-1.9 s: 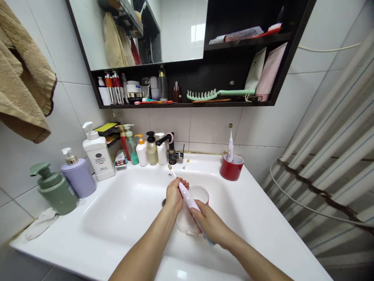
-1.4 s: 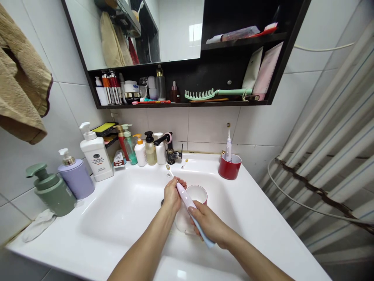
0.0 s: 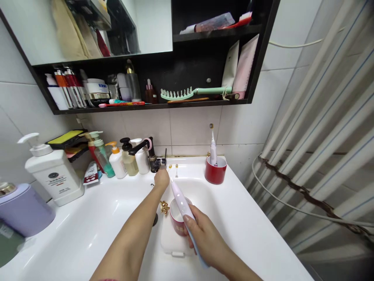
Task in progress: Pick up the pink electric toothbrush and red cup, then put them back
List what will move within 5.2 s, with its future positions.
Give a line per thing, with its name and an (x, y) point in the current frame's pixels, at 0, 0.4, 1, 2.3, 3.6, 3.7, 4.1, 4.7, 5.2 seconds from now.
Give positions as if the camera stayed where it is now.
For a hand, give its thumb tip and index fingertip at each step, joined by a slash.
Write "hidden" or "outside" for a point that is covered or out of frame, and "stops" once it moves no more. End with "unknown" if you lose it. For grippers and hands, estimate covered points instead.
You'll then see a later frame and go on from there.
pink and blue electric toothbrush: (186, 217) (177, 230) (175, 236) (176, 237) (180, 199) (180, 198) (192, 153) (189, 150) (186, 151)
red cup with gold emblem: (179, 218) (179, 218) (179, 218) (179, 218) (183, 226) (184, 225) (192, 177) (190, 169) (189, 168)
toothbrush head with yellow bristles: (171, 169) (150, 180) (144, 184) (154, 182) (175, 165) (175, 165) (192, 133) (188, 129) (187, 131)
left hand: (168, 176)/(169, 175) (158, 183)/(158, 185) (156, 186)/(159, 190) (164, 188)/(166, 193) (177, 229)/(180, 226) (177, 225)/(181, 224) (188, 176)/(191, 177) (184, 162)/(185, 151) (189, 163)/(176, 142)
right hand: (185, 214)/(179, 213) (174, 231)/(171, 233) (171, 234)/(170, 242) (171, 231)/(169, 236) (178, 197)/(178, 201) (178, 197)/(178, 202) (190, 159)/(190, 159) (192, 150)/(194, 145) (198, 161)/(203, 141)

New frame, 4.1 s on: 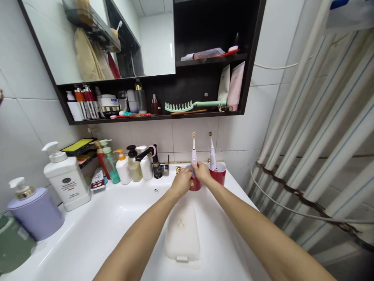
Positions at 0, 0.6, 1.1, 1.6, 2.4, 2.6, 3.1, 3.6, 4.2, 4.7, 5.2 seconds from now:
pink electric toothbrush with cartoon print: (213, 158) (213, 158) (213, 158) (213, 158) (191, 192) (179, 203) (160, 202) (173, 211) (172, 226) stops
red cup with gold emblem: (195, 182) (192, 174) stops
red cup with gold handle: (217, 173) (217, 173) (217, 173) (209, 192) (198, 217) (186, 227) (180, 222) (181, 218) stops
white toothbrush head: (210, 139) (210, 139) (210, 139) (210, 139) (187, 162) (174, 172) (145, 169) (154, 171) (152, 184) (149, 183) (149, 184)
left hand: (190, 181)/(193, 181) (187, 167)/(187, 157) (192, 165)/(181, 148) (171, 167)/(183, 188) (191, 191)/(190, 182) (180, 194)/(183, 191) (156, 187)/(156, 183) (164, 191)/(166, 190) (158, 191)/(159, 191) stops
right hand: (191, 165)/(192, 165) (193, 156)/(195, 151) (200, 164)/(203, 147) unknown

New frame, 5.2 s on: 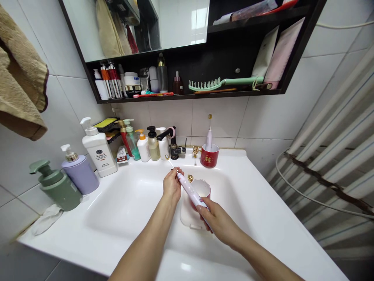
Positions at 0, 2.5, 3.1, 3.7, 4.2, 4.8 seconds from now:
pink electric toothbrush with cartoon print: (193, 198) (212, 182) (195, 200) (197, 201) (198, 200) (198, 197)
white toothbrush head: (195, 160) hidden (173, 160) (174, 157) (177, 158) (178, 158)
white toothbrush head: (170, 162) (188, 156) stops
right hand: (198, 205)/(199, 213) (213, 190)/(207, 192) (197, 205)/(195, 209) (198, 202)/(197, 211) (198, 201)/(199, 210) (198, 202)/(198, 206)

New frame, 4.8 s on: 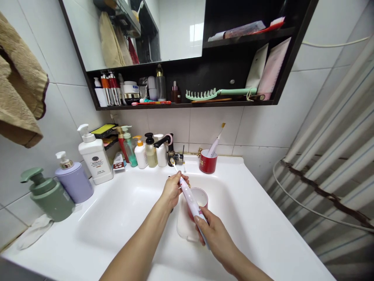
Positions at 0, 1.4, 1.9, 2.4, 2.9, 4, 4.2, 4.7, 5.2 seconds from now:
pink and blue electric toothbrush: (213, 147) (213, 147) (213, 147) (213, 147) (213, 147) (203, 182) (200, 188) (204, 198) (192, 212)
pink electric toothbrush with cartoon print: (194, 208) (196, 213) (197, 181) (212, 181) (244, 153) (229, 151) stops
red cup with gold emblem: (207, 162) (207, 162) (207, 162) (207, 162) (207, 162) (201, 203) (201, 208) (197, 200) (197, 200)
red cup with gold handle: (199, 201) (199, 201) (200, 214) (213, 211) (241, 174) (233, 169) stops
white toothbrush head: (175, 166) (182, 163) (197, 150) (212, 153) (247, 130) (227, 131) stops
toothbrush head with yellow bristles: (221, 129) (221, 129) (221, 129) (221, 129) (221, 129) (213, 158) (208, 161) (206, 149) (170, 173)
left hand: (182, 171)/(184, 177) (188, 171)/(193, 178) (196, 209)/(200, 203) (208, 207)/(213, 208) (237, 170)/(242, 173) (200, 207)/(203, 206) (198, 211)/(202, 210) (188, 181)/(190, 179) (177, 179)/(178, 180)
right hand: (194, 214)/(194, 217) (194, 209)/(192, 215) (195, 179)/(195, 181) (210, 184)/(207, 187) (240, 154)/(237, 156) (200, 184)/(199, 184) (198, 188)/(197, 190) (202, 185)/(199, 187) (193, 218)/(191, 219)

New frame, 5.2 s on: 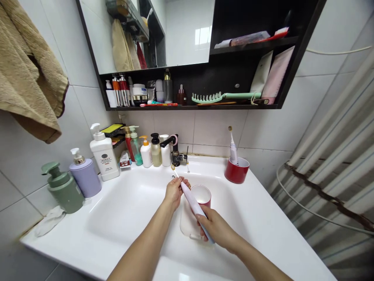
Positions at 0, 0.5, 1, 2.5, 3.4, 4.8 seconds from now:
pink and blue electric toothbrush: (196, 209) (196, 209) (196, 210) (204, 198) (198, 209) (200, 208)
toothbrush head with yellow bristles: (175, 172) (175, 171) (173, 171) (196, 166) stops
white toothbrush head: (188, 168) (188, 168) (188, 168) hidden (177, 171) (182, 164)
left hand: (182, 178)/(183, 178) (181, 177)/(181, 177) (180, 177)/(181, 177) (191, 170)/(190, 170) (179, 171)/(179, 173) (189, 173)/(189, 175)
right hand: (197, 214)/(195, 215) (197, 212)/(194, 216) (198, 214)/(195, 218) (205, 203)/(200, 202) (197, 209)/(197, 217) (198, 207)/(197, 213)

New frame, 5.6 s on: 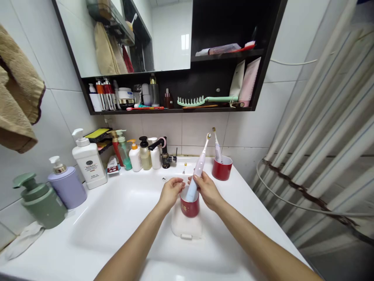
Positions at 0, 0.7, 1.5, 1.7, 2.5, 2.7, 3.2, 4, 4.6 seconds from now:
pink and blue electric toothbrush: (196, 178) (192, 178) (200, 146) (197, 149) stops
pink electric toothbrush with cartoon print: (218, 151) (218, 151) (218, 151) (218, 151) (218, 151) (218, 151) (220, 167) (171, 184) (185, 206)
red cup with gold emblem: (189, 203) (194, 198) (201, 165) (198, 164) stops
red cup with gold handle: (221, 168) (221, 168) (221, 168) (221, 168) (221, 168) (221, 169) (221, 187) (190, 201) (191, 196)
white toothbrush head: (214, 134) (214, 134) (214, 134) (214, 134) (214, 134) (214, 134) (216, 142) (149, 152) (167, 169)
white toothbrush head: (206, 142) (189, 154) (199, 131) (196, 132) stops
left hand: (183, 184)/(184, 182) (191, 198)/(195, 199) (198, 164)/(202, 159) (193, 151)/(185, 137) (190, 142)/(202, 161) (193, 157)/(202, 173) (203, 173)/(203, 172) (167, 167)/(164, 167) (175, 175)/(175, 177)
right hand: (193, 175)/(193, 175) (190, 176)/(190, 181) (199, 149)/(201, 147) (204, 149)/(209, 137) (219, 146)/(213, 163) (217, 156)/(220, 160) (220, 187)/(222, 187) (192, 203)/(191, 196) (186, 212)/(187, 217)

